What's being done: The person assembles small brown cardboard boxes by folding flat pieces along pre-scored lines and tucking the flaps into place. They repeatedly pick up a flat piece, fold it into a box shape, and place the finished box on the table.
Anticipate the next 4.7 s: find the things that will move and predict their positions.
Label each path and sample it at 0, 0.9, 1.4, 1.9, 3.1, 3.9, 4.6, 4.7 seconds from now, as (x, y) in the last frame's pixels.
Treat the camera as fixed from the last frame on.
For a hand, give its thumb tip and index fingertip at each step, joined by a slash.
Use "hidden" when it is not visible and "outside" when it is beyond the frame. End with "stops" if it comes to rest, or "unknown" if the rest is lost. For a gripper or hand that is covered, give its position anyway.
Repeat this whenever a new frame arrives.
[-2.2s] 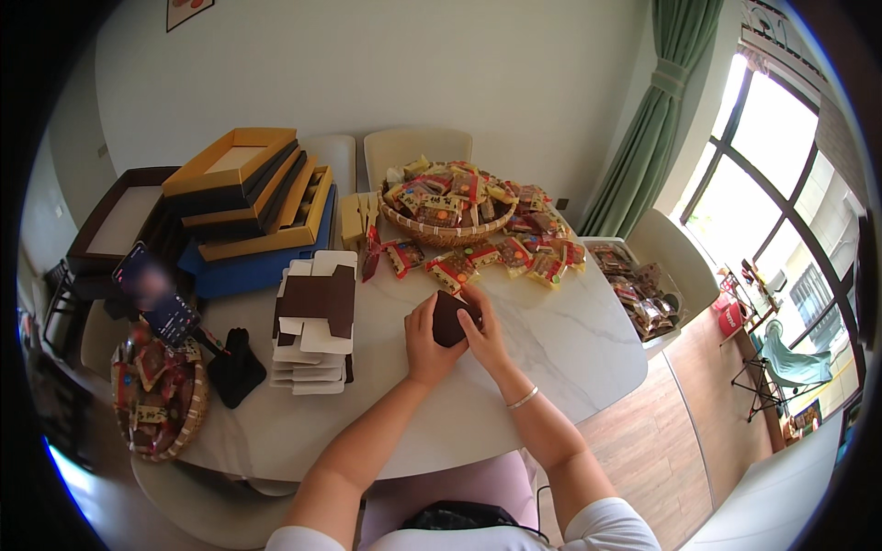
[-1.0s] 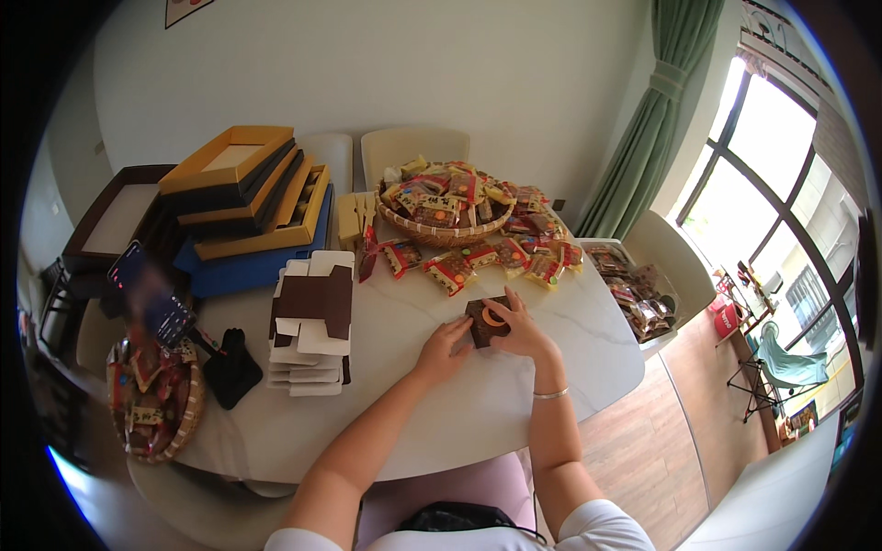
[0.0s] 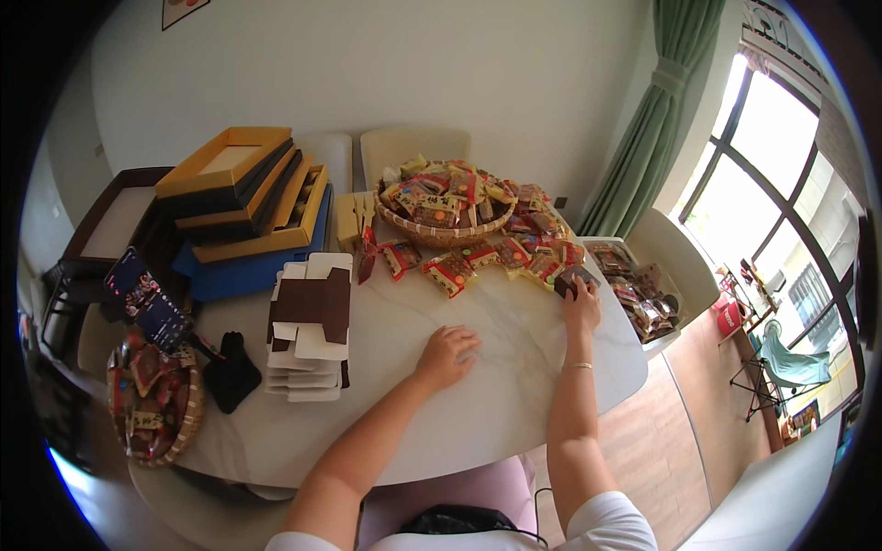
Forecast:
small brown cardboard box with moon print: (311, 302) (311, 302) (321, 302) (462, 284) (470, 330) (462, 321) (464, 335) (462, 337)
left hand: (472, 359)/(478, 343) (453, 331)/(450, 307) (353, 334)/(296, 271) (469, 324)/(424, 269) (451, 318)/(454, 304) (478, 348)/(442, 291) (472, 352)/(448, 304) (470, 354)/(447, 310)
right hand: (570, 293)/(579, 278) (477, 294)/(477, 289) (428, 309)/(429, 308) (467, 275)/(452, 275) (491, 292)/(475, 293) (481, 299)/(480, 298) (471, 311)/(472, 304) (471, 311)/(470, 303)

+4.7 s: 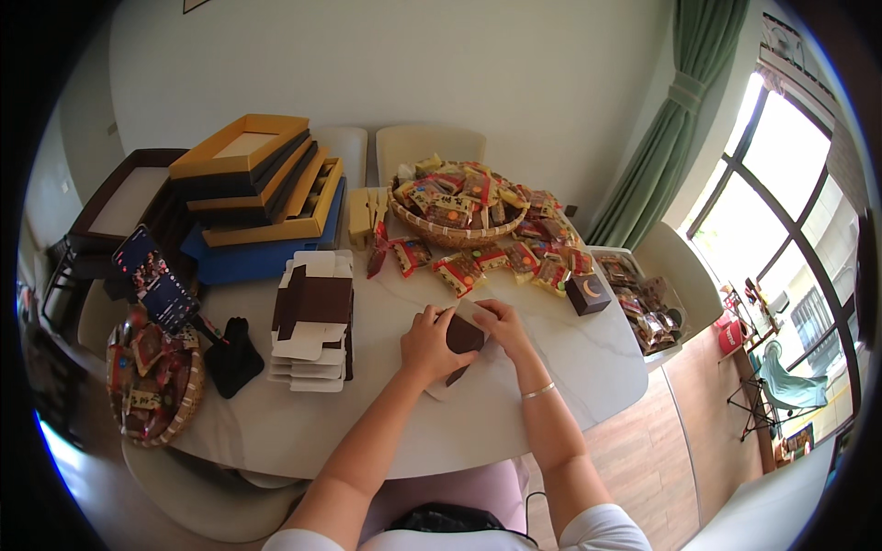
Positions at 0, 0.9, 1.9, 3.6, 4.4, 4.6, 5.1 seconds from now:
right hand: (475, 312)/(474, 305) (477, 312)/(474, 314) (482, 316)/(484, 320) (500, 299)/(501, 305) (491, 309)/(485, 313) (482, 318)/(482, 323) (475, 322)/(484, 326)

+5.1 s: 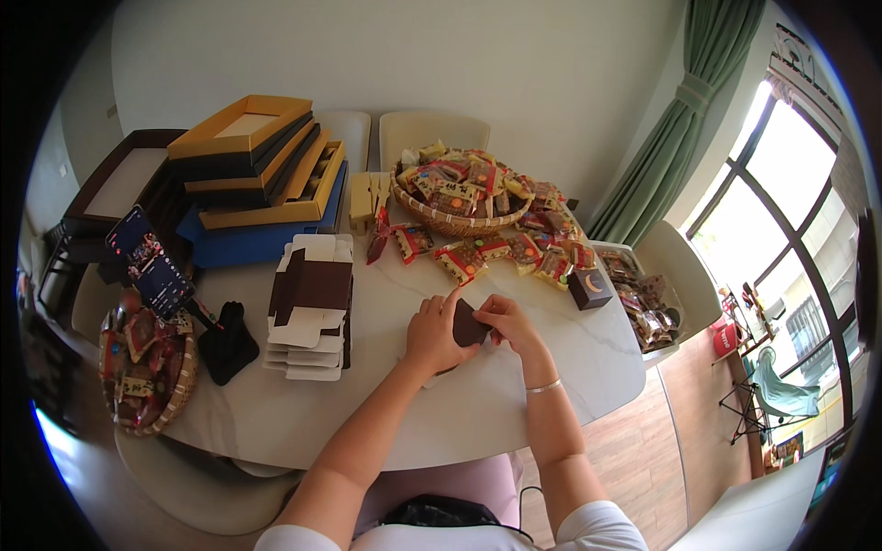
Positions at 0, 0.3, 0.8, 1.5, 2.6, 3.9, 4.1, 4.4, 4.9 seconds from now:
small brown cardboard box with moon print: (469, 324) (464, 320) (469, 330) (488, 287) (469, 318) (460, 316) stops
left hand: (471, 345)/(458, 288) (469, 339)/(456, 282) (469, 355)/(474, 295) (462, 311)/(420, 270) (453, 302)/(448, 285) (479, 340)/(447, 288) (477, 338)/(442, 285) stops
right hand: (475, 312)/(484, 316) (475, 310)/(481, 316) (477, 310)/(474, 322) (494, 308)/(492, 287) (481, 300)/(481, 300) (470, 306)/(467, 290) stops

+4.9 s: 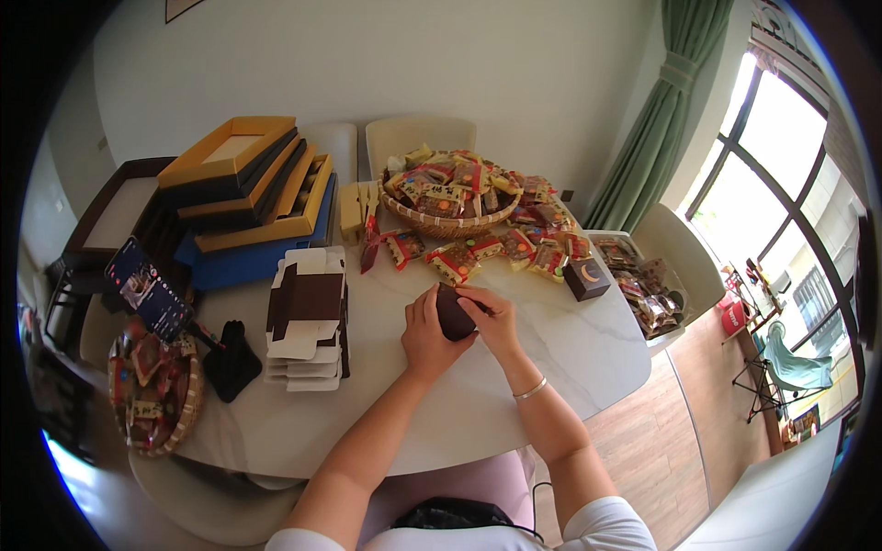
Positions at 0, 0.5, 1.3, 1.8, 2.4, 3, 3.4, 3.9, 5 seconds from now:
small brown cardboard box with moon print: (455, 313) (452, 310) (448, 306) (484, 320) (552, 306) (561, 310) (561, 310) (556, 308) (555, 276)
red and yellow snack packet: (549, 259) (549, 259) (549, 259) (549, 259) (549, 259) (550, 256) (546, 237) (539, 231) (539, 231)
left hand: (471, 332)/(436, 284) (467, 325)/(432, 281) (425, 298)/(449, 289) (472, 323)/(461, 304) (475, 338)/(476, 320) (473, 331)/(474, 316) (474, 337)/(475, 321) (475, 341)/(477, 328) (479, 341)/(481, 330)
right hand: (462, 301)/(461, 287) (457, 310)/(453, 286) (452, 340)/(455, 281) (485, 349)/(477, 300) (541, 317)/(566, 285) (548, 278)/(559, 251) (553, 256)/(560, 231) (540, 285)/(552, 257) (508, 289)/(521, 266)

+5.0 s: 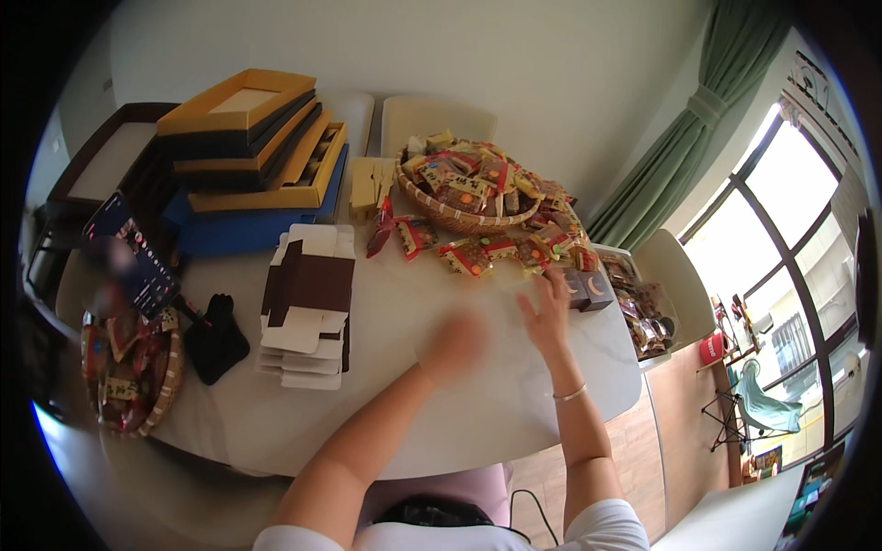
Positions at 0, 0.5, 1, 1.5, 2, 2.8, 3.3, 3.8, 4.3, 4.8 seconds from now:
small brown cardboard box with white flaps: (309, 284) (312, 285) (342, 260) (481, 295) (460, 308) (476, 325) (477, 335) (474, 346) (477, 320) (479, 324)
left hand: (479, 344)/(483, 333) (478, 314)/(478, 306) (432, 280)/(456, 272) (443, 285)/(474, 284) (449, 312)/(441, 299) (470, 320)/(454, 286) (472, 322)/(469, 303) (467, 316)/(473, 322) (476, 328)/(445, 283) (477, 354)/(463, 300)
right hand: (519, 296)/(535, 275) (351, 262)/(363, 286) (395, 250)/(399, 263) (513, 285)/(508, 288) (473, 309)/(482, 282) (500, 301)/(487, 291) (505, 296)/(482, 303) (502, 296)/(499, 295) (510, 303)/(519, 297) (496, 304)/(504, 302)

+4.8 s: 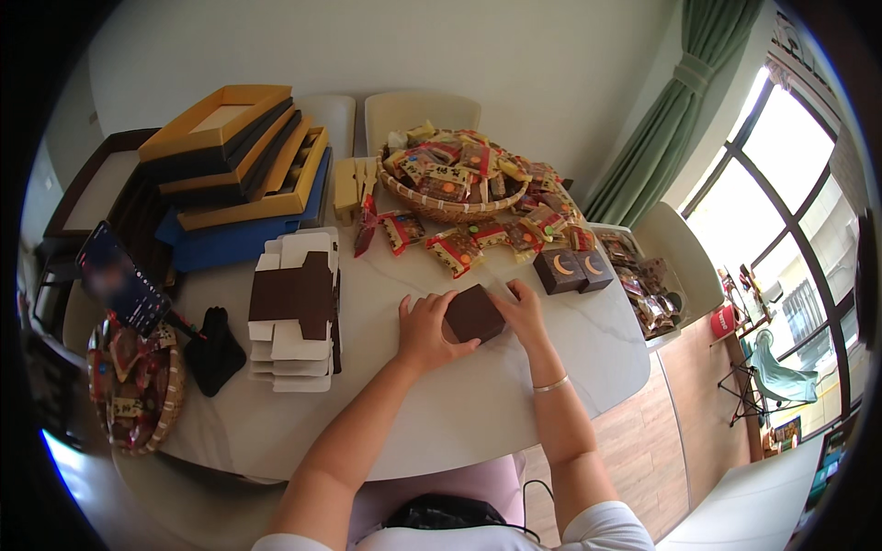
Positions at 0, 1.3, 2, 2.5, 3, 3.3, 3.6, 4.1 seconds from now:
left hand: (473, 345)/(454, 291) (474, 336)/(446, 281) (481, 349)/(464, 288) (453, 300)/(437, 271) (443, 296)/(451, 289) (440, 294)/(442, 286) (441, 299)/(445, 282) (466, 312)/(450, 279)
right hand: (490, 292)/(499, 289) (493, 292)/(496, 295) (496, 288)/(479, 284) (468, 320)/(471, 280) (483, 301)/(470, 285) (489, 295)/(473, 289) (491, 290)/(471, 292) (483, 293)/(475, 287)

